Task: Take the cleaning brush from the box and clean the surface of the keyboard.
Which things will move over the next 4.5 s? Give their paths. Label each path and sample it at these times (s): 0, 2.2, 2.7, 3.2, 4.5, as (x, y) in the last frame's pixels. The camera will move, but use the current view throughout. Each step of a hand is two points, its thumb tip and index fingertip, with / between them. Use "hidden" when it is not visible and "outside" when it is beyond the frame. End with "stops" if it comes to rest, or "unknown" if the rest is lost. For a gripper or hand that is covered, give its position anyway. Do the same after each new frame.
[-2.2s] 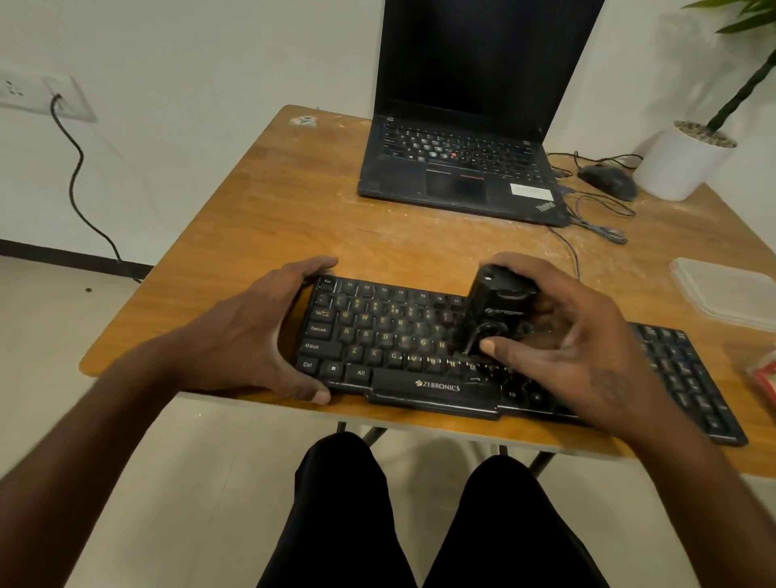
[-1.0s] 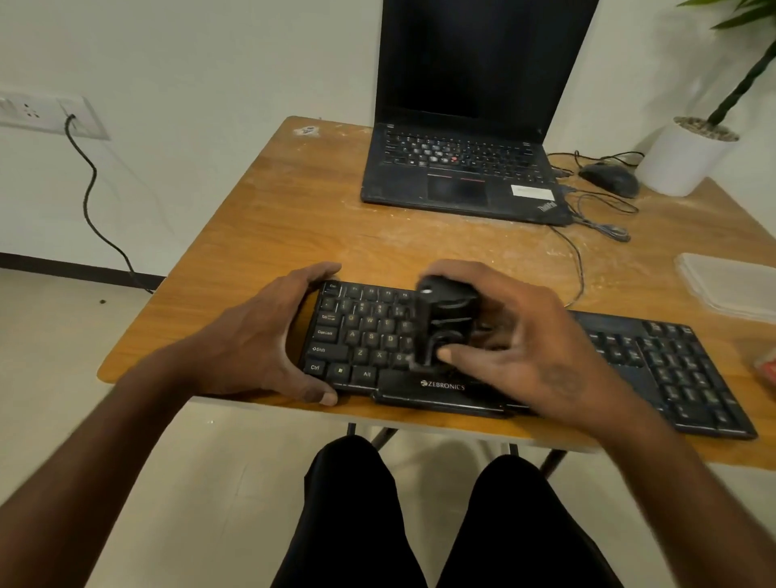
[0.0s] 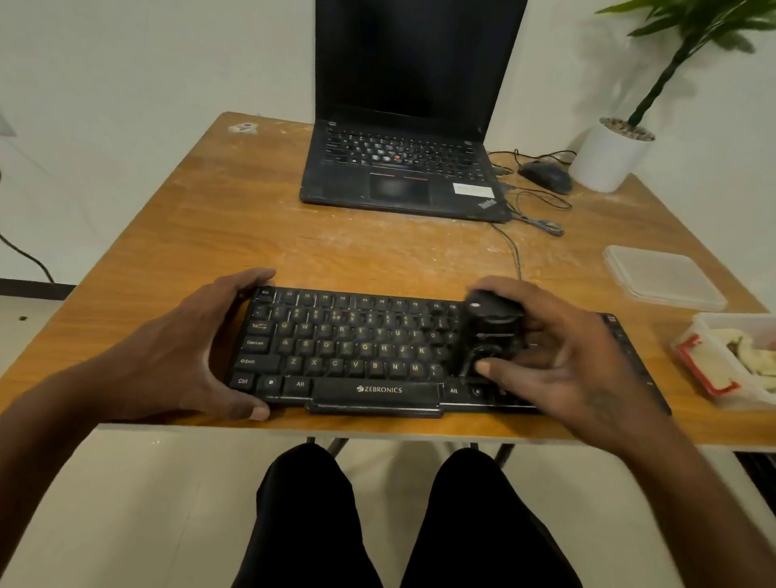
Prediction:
black cleaning brush: (489, 336) (560, 328) (595, 321) (514, 315) (241, 283)
right hand: (478, 375)/(467, 291) (546, 356)/(557, 286) (570, 356)/(588, 280) (494, 353)/(507, 280) (255, 311)/(226, 215)

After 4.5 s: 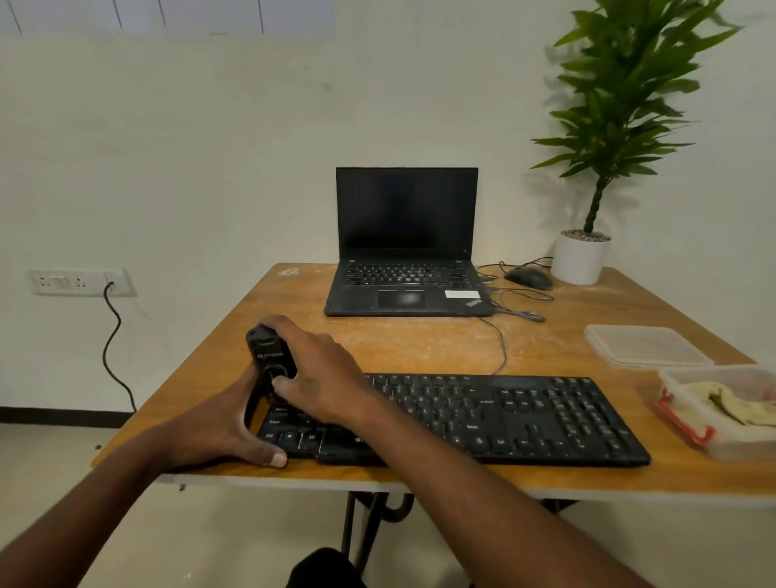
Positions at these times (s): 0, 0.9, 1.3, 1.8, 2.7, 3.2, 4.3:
black cleaning brush: (272, 360) (263, 378) (274, 361) (294, 334) (277, 391) (287, 374) (271, 373)
left hand: (286, 465)/(292, 356) (292, 465)/(298, 382) (293, 461)/(298, 364) (291, 458)/(285, 339) (289, 462)/(281, 347) (288, 463)/(292, 358) (287, 456)/(295, 382)
right hand: (280, 381)/(265, 316) (271, 399)/(256, 330) (275, 380)/(259, 319) (289, 355)/(278, 302) (277, 416)/(266, 378) (284, 399)/(280, 360) (270, 395)/(267, 360)

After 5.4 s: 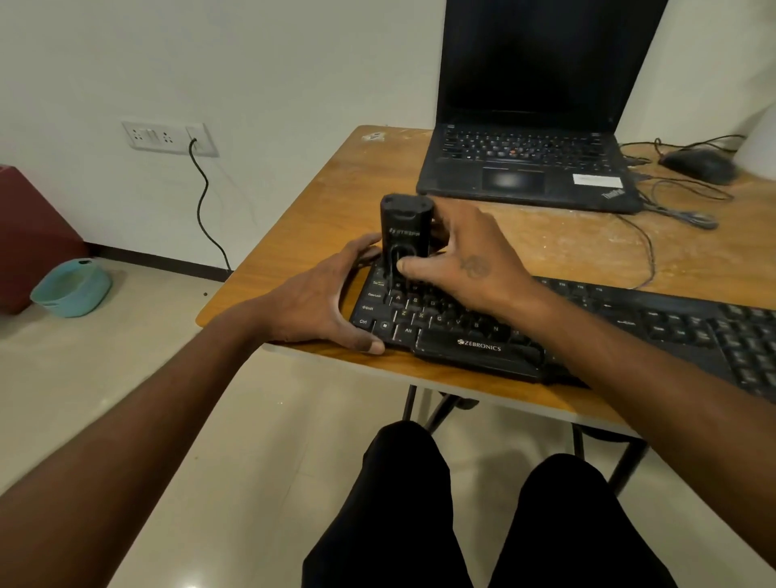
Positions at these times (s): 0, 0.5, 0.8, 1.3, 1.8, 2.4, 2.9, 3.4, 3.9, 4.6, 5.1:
black cleaning brush: (406, 236) (424, 218) (388, 296) (386, 298) (367, 253) (417, 224) (448, 220) (432, 228) (427, 239) (440, 226) (441, 230)
left hand: (377, 350)/(384, 239) (375, 349)/(385, 238) (377, 341)/(387, 256) (378, 345)/(387, 251) (378, 344)/(387, 248) (375, 347)/(375, 231) (373, 345)/(377, 233) (375, 344)/(379, 234) stops
right hand: (398, 261)/(397, 216) (412, 243)/(414, 196) (383, 326)/(371, 273) (385, 330)/(371, 278) (366, 277)/(360, 232) (411, 252)/(406, 204) (441, 246)/(438, 194) (422, 255)/(425, 206) (417, 268)/(417, 219) (431, 252)/(432, 207) (431, 260)/(433, 207)

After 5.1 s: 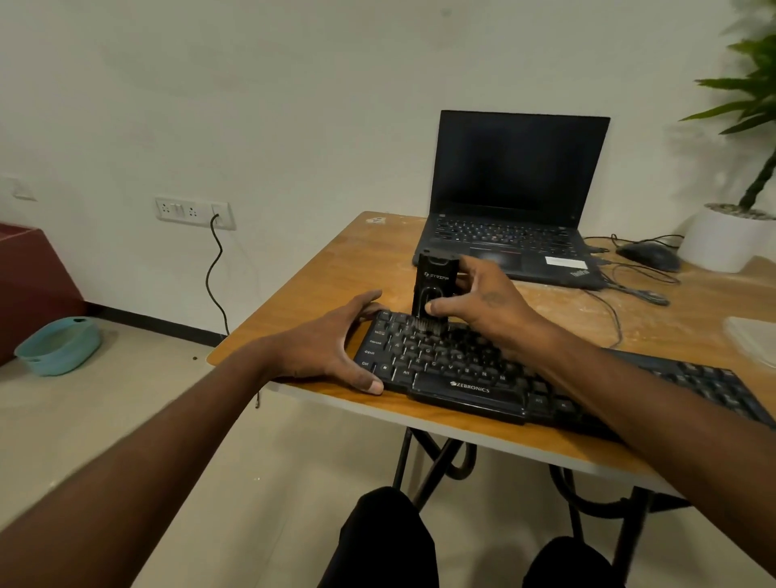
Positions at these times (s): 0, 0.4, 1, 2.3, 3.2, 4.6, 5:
black cleaning brush: (435, 286) (427, 317) (433, 306) (444, 281) (444, 281) (478, 295) (410, 323)
left hand: (373, 389)/(383, 294) (376, 391)/(386, 295) (392, 394)/(415, 291) (401, 396)/(412, 292) (400, 396)/(410, 293) (399, 394)/(411, 294) (402, 390)/(412, 304)
right hand: (427, 310)/(429, 268) (421, 344)/(416, 300) (428, 332)/(423, 289) (434, 306)/(438, 272) (445, 302)/(441, 267) (473, 317)/(472, 275) (412, 350)/(403, 308)

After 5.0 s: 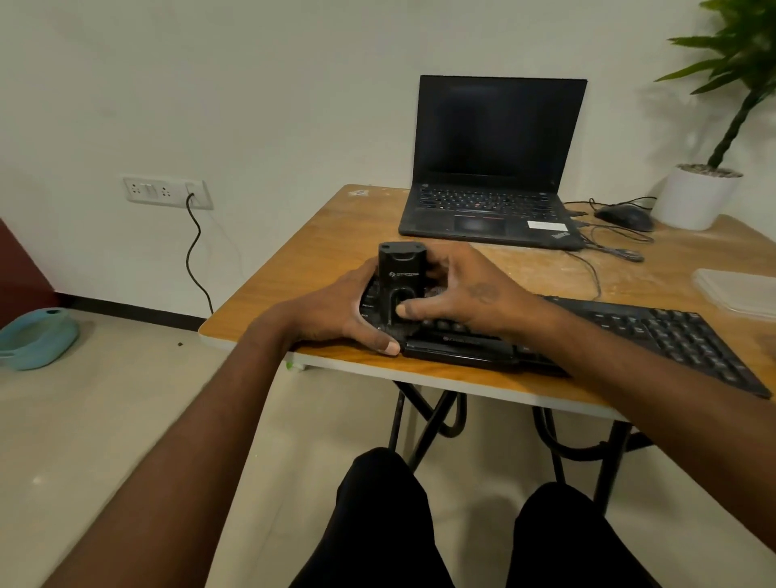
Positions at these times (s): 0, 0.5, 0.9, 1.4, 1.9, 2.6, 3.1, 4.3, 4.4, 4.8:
black cleaning brush: (401, 282) (418, 311) (474, 313) (484, 266) (477, 271) (422, 242) (421, 244) (441, 274) (446, 258) (464, 297)
left hand: (396, 349)/(401, 267) (394, 352)/(400, 257) (393, 351)/(400, 259) (438, 285)/(427, 225) (471, 260)/(485, 288) (423, 244)/(429, 261) (425, 262)/(417, 246) (448, 293)/(439, 253) (453, 269)/(445, 232) (468, 325)/(469, 281)
right hand: (404, 308)/(394, 268) (411, 337)/(402, 283) (466, 343)/(459, 294) (474, 276)/(471, 254) (481, 253)/(485, 248) (680, 375)/(670, 273) (672, 394)/(665, 283) (664, 391)/(658, 286) (668, 390)/(658, 289) (672, 392)/(663, 288)

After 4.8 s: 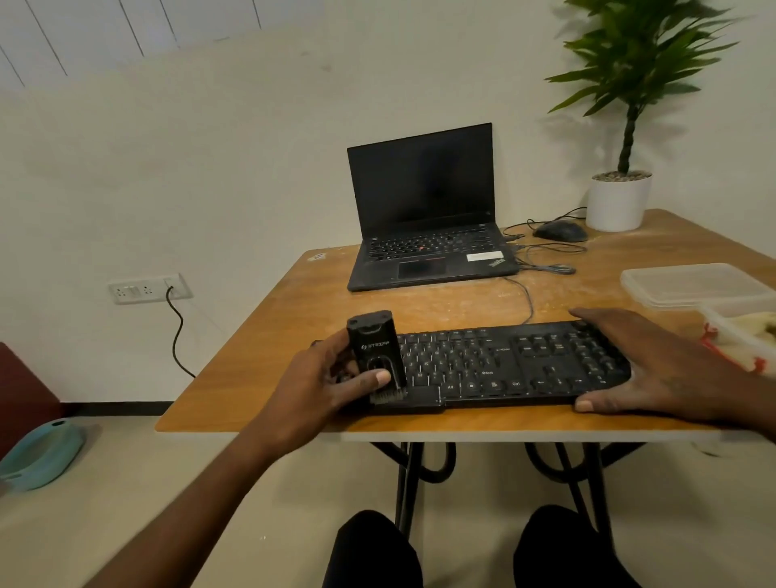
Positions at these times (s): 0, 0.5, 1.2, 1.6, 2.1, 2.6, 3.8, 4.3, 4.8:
black cleaning brush: (377, 352) (397, 332) (396, 340) (406, 301) (424, 332) (422, 347) (417, 315) (406, 300) hidden
left hand: (381, 378)/(383, 335) (402, 350)/(398, 313) (401, 361)/(399, 320) (414, 314)/(404, 285) (429, 357)/(425, 317) (425, 372)/(422, 325) (421, 333)/(415, 308) (411, 315)/(404, 292) unknown

